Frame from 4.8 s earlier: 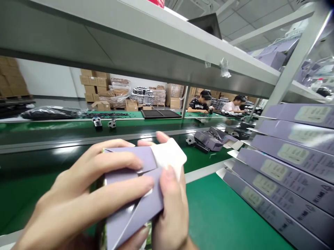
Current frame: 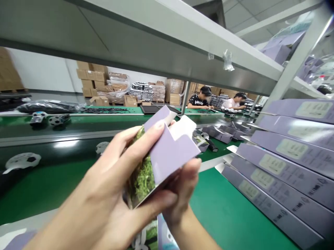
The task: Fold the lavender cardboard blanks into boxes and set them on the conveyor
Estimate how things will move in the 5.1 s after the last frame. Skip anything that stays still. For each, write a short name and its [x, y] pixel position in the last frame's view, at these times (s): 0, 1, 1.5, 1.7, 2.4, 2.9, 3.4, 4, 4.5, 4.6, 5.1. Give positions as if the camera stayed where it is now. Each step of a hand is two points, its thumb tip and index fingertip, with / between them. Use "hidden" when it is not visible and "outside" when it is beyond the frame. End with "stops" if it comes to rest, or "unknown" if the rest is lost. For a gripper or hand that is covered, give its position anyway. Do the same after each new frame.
lavender cardboard box: [159, 160] [127, 179] [177, 144] stops
lavender cardboard box: [157, 237] [157, 237] [158, 221] [158, 209] [146, 173] [135, 167] [139, 169] [130, 187] [134, 188] [132, 187] [161, 145]
left hand: [167, 188]/[160, 130] [104, 194]/[105, 116] unknown
right hand: [182, 167]/[159, 127] [112, 229]/[136, 145] [165, 186]/[168, 175] [160, 166]/[166, 143] unknown

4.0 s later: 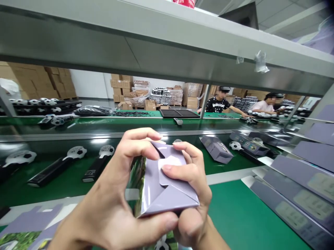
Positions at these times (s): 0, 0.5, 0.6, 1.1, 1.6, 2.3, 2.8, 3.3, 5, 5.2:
lavender cardboard box: [164, 182] [167, 184] [167, 183] [183, 148] hidden hidden [238, 148] stops
lavender cardboard box: [164, 243] [164, 243] [164, 243] [164, 243] [165, 184] [172, 171] [160, 182] [154, 173] hidden hidden
lavender cardboard box: hidden hidden hidden hidden [163, 241] [163, 241] [163, 241] [163, 241] [180, 158] [182, 160]
left hand: [168, 203]/[160, 158] [175, 212]/[167, 163] [177, 218]/[166, 163] [162, 176]/[159, 165] [165, 148]/[143, 123] [177, 199]/[171, 163] [165, 218]/[151, 160] [153, 203]/[150, 140] unknown
right hand: [182, 236]/[166, 176] [198, 213]/[166, 185] [205, 215]/[169, 190] [187, 168]/[195, 148] [196, 145]/[213, 130] [185, 186]/[173, 139] [178, 205]/[157, 177] [144, 207]/[154, 156] [227, 173]/[194, 122] [238, 176]/[188, 124]

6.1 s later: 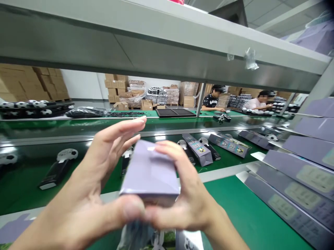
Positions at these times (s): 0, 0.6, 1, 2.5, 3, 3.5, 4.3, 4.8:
lavender cardboard box: [150, 177] [173, 148] [177, 147] [209, 137] [209, 137] hidden hidden hidden
lavender cardboard box: [167, 241] [165, 222] [165, 224] hidden hidden [189, 137] hidden hidden
lavender cardboard box: hidden hidden hidden [192, 197] [192, 197] [192, 197] [173, 180] [161, 182]
left hand: [142, 192]/[138, 125] [166, 198]/[161, 180] [167, 197]/[160, 177] unknown
right hand: [141, 219]/[158, 151] [186, 171]/[190, 164] [188, 158]/[193, 146] unknown

